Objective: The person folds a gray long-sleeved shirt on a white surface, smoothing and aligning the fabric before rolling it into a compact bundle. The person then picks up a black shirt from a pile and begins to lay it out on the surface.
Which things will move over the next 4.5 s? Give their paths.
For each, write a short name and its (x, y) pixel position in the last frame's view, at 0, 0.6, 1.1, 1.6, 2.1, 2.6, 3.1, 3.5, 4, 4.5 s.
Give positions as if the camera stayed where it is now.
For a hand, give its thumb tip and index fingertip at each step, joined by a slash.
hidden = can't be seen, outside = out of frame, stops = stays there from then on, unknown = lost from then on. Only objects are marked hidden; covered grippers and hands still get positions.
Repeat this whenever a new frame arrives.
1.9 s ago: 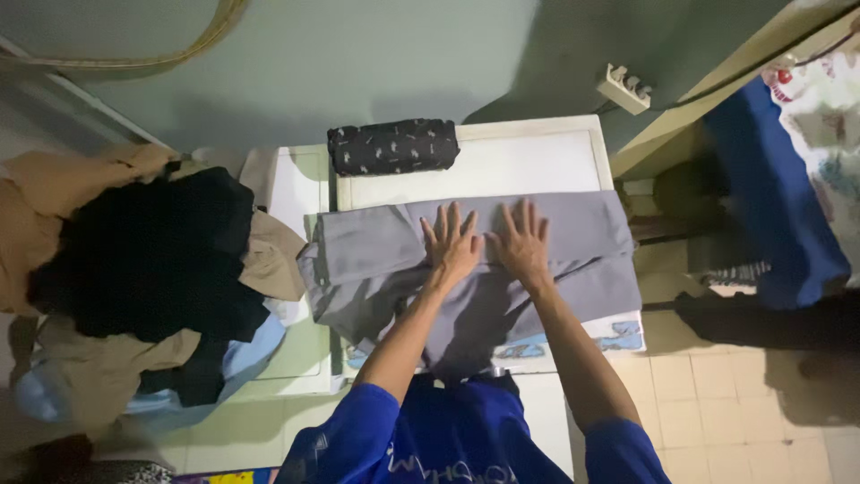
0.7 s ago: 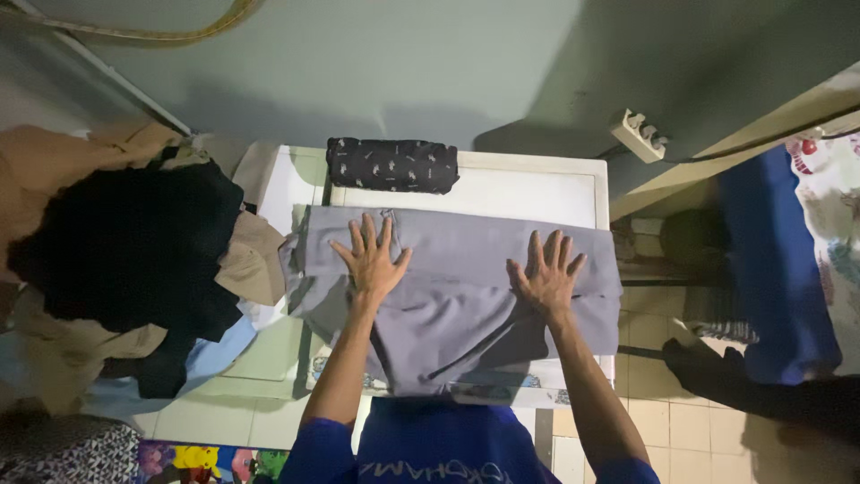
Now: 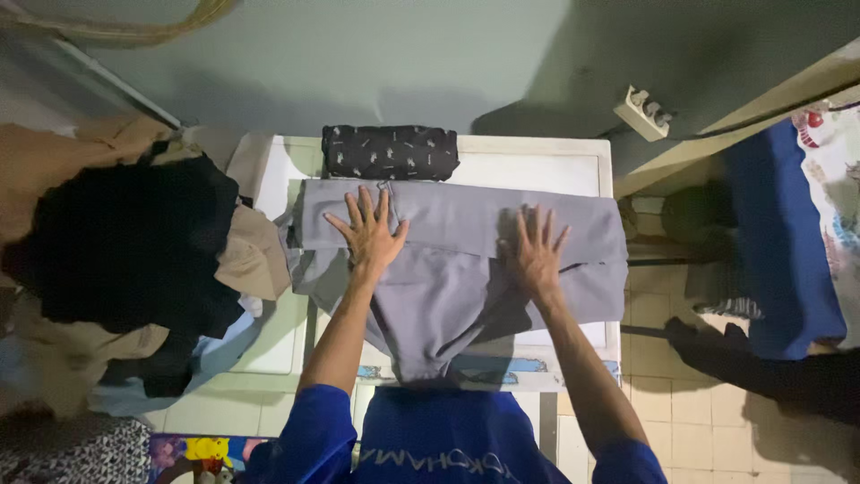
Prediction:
gray long-sleeved shirt: (457, 262) (457, 265) (456, 264) (455, 277) (467, 266) (461, 284) (455, 277) (452, 283) (457, 284) (462, 283)
left hand: (406, 223)/(382, 190) (501, 345)/(499, 316) (484, 342)/(493, 320) (469, 340)/(488, 325) (444, 353)/(461, 331) (407, 354)/(394, 330) (399, 342)/(395, 331) (376, 345)/(373, 321) (368, 346)/(370, 319) (402, 365)/(393, 332)
right hand: (503, 245)/(520, 211) (519, 310)/(524, 296) (572, 329)/(577, 315) (593, 349)/(596, 336) (595, 363)/(606, 340) (535, 379)/(548, 350) (435, 344)/(442, 332) (447, 334)/(454, 326) (440, 344)/(450, 332) (443, 339)/(455, 323)

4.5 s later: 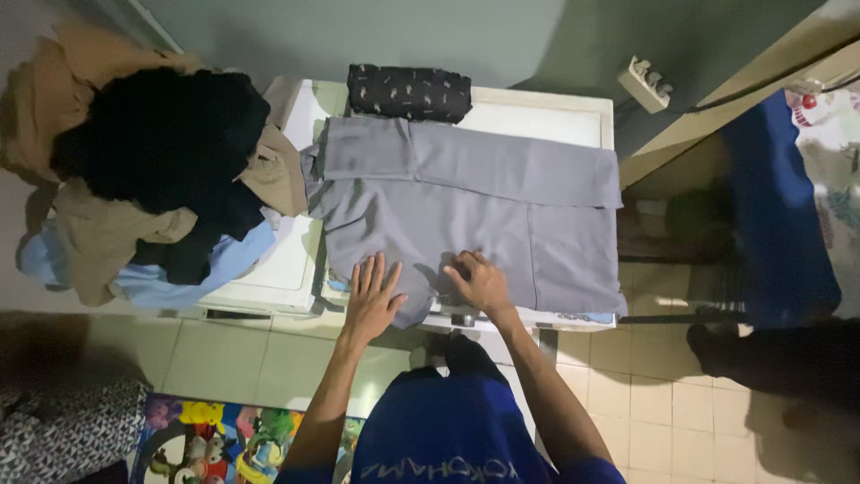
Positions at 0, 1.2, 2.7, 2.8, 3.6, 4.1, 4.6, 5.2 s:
gray long-sleeved shirt: (466, 218) (466, 220) (464, 212) (463, 215) (468, 200) (463, 204) (465, 199) (460, 184)
left hand: (405, 296)/(398, 262) (462, 290)/(470, 277) (413, 218)/(413, 215) (408, 207)/(409, 203) (485, 218)/(486, 194) (463, 257)/(465, 230) (418, 275)/(409, 262) (401, 210)/(397, 184)
right hand: (446, 268)/(458, 257) (478, 296)/(487, 256) (667, 254)/(667, 243) (658, 248)/(661, 241) (587, 215)/(589, 211) (535, 239)/(550, 210) (443, 279)/(431, 242) (413, 193)/(411, 181)

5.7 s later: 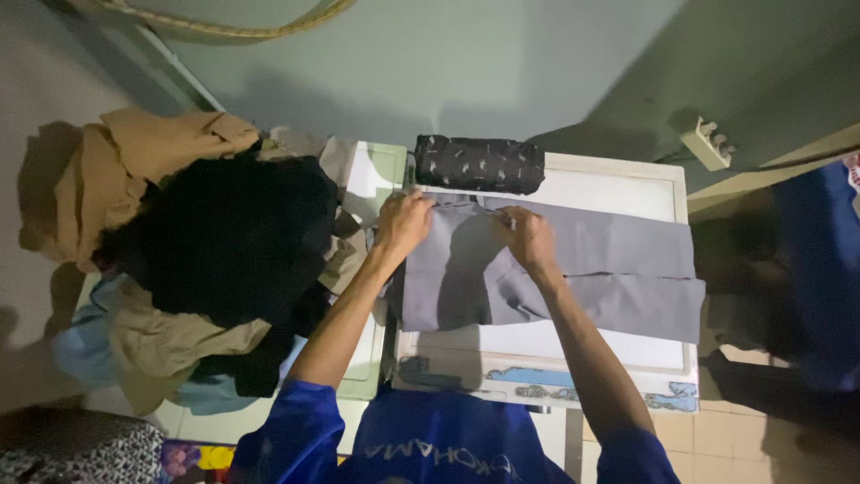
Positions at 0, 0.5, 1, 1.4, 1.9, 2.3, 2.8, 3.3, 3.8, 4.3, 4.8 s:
gray long-sleeved shirt: (544, 269) (537, 265) (546, 266) (541, 260) (543, 261) (534, 263) (533, 266) (546, 267) (522, 267) (515, 265) (510, 264)
left hand: (427, 216)/(429, 206) (418, 287)/(430, 273) (453, 314)/(447, 292) (532, 288)/(535, 274) (527, 271)/(520, 263) (510, 271)/(512, 249) (510, 273)/(513, 247) (611, 280)/(611, 248) (533, 274)/(530, 241) (575, 279)/(573, 264) (578, 282)/(570, 273)
right hand: (496, 224)/(499, 218) (500, 290)/(490, 276) (510, 321)/(510, 305) (601, 300)/(605, 286) (626, 289)/(636, 268) (643, 291)/(650, 285) (656, 298)/(665, 287) (636, 299)/(658, 265) (562, 290)/(581, 252) (638, 281)/(648, 265) (653, 281)/(659, 271)

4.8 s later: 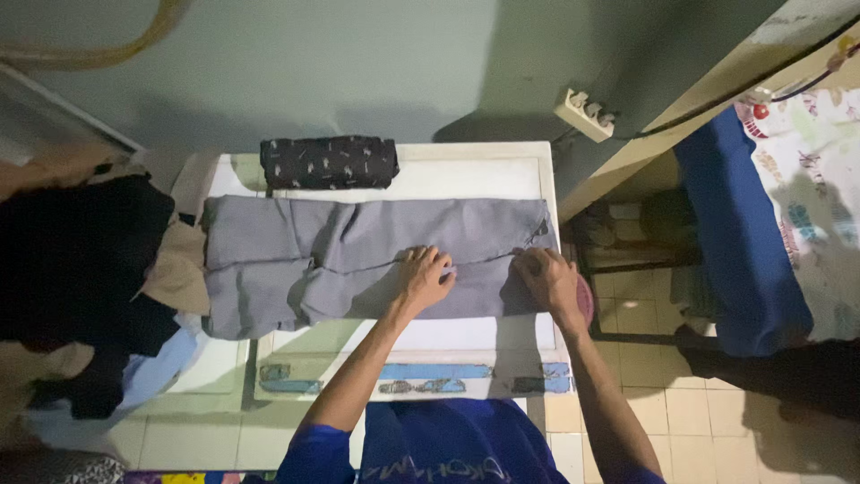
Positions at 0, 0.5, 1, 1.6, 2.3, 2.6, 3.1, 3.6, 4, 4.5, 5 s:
gray long-sleeved shirt: (380, 262) (382, 260) (385, 257) (388, 261) (371, 269) (366, 261) (359, 266) (367, 273) (363, 271) (366, 267) (359, 262)
left hand: (453, 272)/(446, 264) (456, 269)/(448, 264) (507, 279)/(506, 275) (561, 291)/(579, 281) (503, 302)/(516, 284) (468, 303)/(476, 284) (460, 261)/(460, 248) (476, 215)/(474, 208) (480, 212)/(470, 207) (480, 210)/(481, 185) (460, 294)/(449, 263)
right hand: (517, 264)/(524, 252) (521, 260)/(528, 252) (544, 237)/(553, 234) (535, 222)/(536, 198) (509, 202)/(521, 188) (485, 226)/(491, 202) (486, 293)/(483, 271) (469, 313)/(471, 288) (469, 315)/(469, 286) (473, 315)/(470, 286) (480, 268)/(479, 247)

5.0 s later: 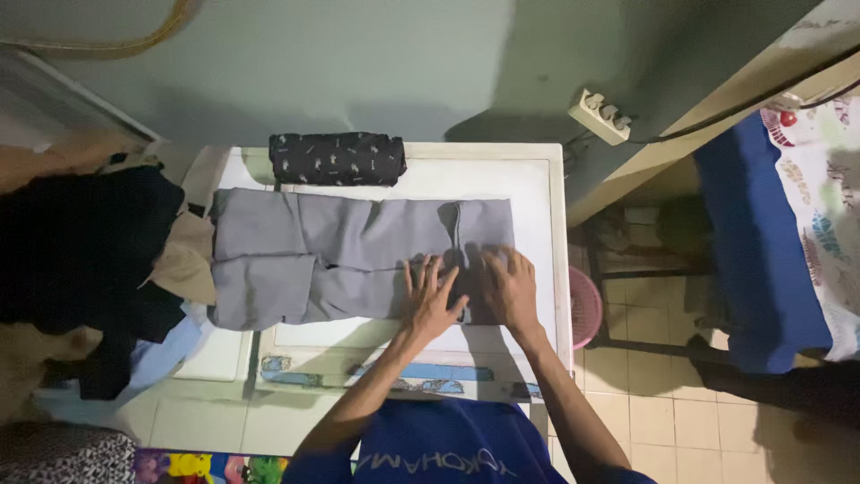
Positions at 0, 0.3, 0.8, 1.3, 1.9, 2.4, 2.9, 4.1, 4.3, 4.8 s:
gray long-sleeved shirt: (365, 262) (365, 259) (376, 263) (382, 263) (384, 265) (388, 263) (385, 265) (389, 262) stops
left hand: (465, 299)/(455, 267) (470, 304)/(459, 267) (446, 286)/(449, 263) (415, 276)/(408, 267) (415, 271)/(415, 262) (386, 272)/(383, 268) (380, 273)/(380, 260) (491, 307)/(490, 293) (501, 318)/(494, 292) (499, 322)/(494, 290)
right hand: (486, 274)/(486, 253) (467, 270)/(478, 238) (486, 274)/(499, 243) (444, 283)/(444, 264) (451, 277)/(452, 267) (399, 275)/(402, 268) (396, 276)/(400, 266) (495, 249)/(504, 219) (493, 252)/(501, 222) (489, 256)/(496, 225)

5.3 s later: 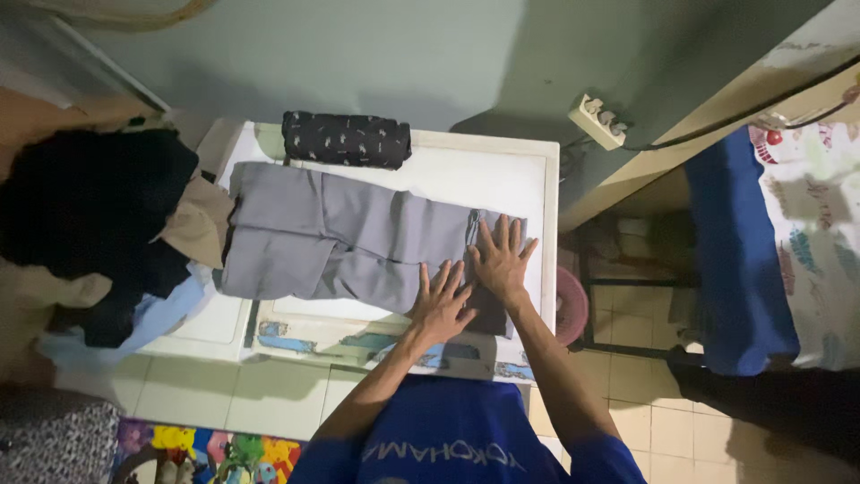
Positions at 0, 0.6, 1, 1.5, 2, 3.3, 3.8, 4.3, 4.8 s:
gray long-sleeved shirt: (372, 246) (372, 247) (374, 255) (356, 249) stops
left hand: (475, 313)/(474, 282) (508, 332)/(522, 332) (511, 331)/(516, 326) (468, 310)/(476, 303) (423, 308)/(429, 291) (451, 226)/(449, 218) (447, 219)/(441, 211) (451, 218)/(447, 195) (445, 308)/(446, 293)
right hand: (471, 251)/(483, 221) (519, 230)/(535, 225) (533, 230)/(543, 227) (497, 210)/(509, 203) (443, 236)/(442, 230) (463, 220)/(474, 218) (479, 224)/(484, 217) (480, 222)/(490, 213) (469, 271)/(486, 246)

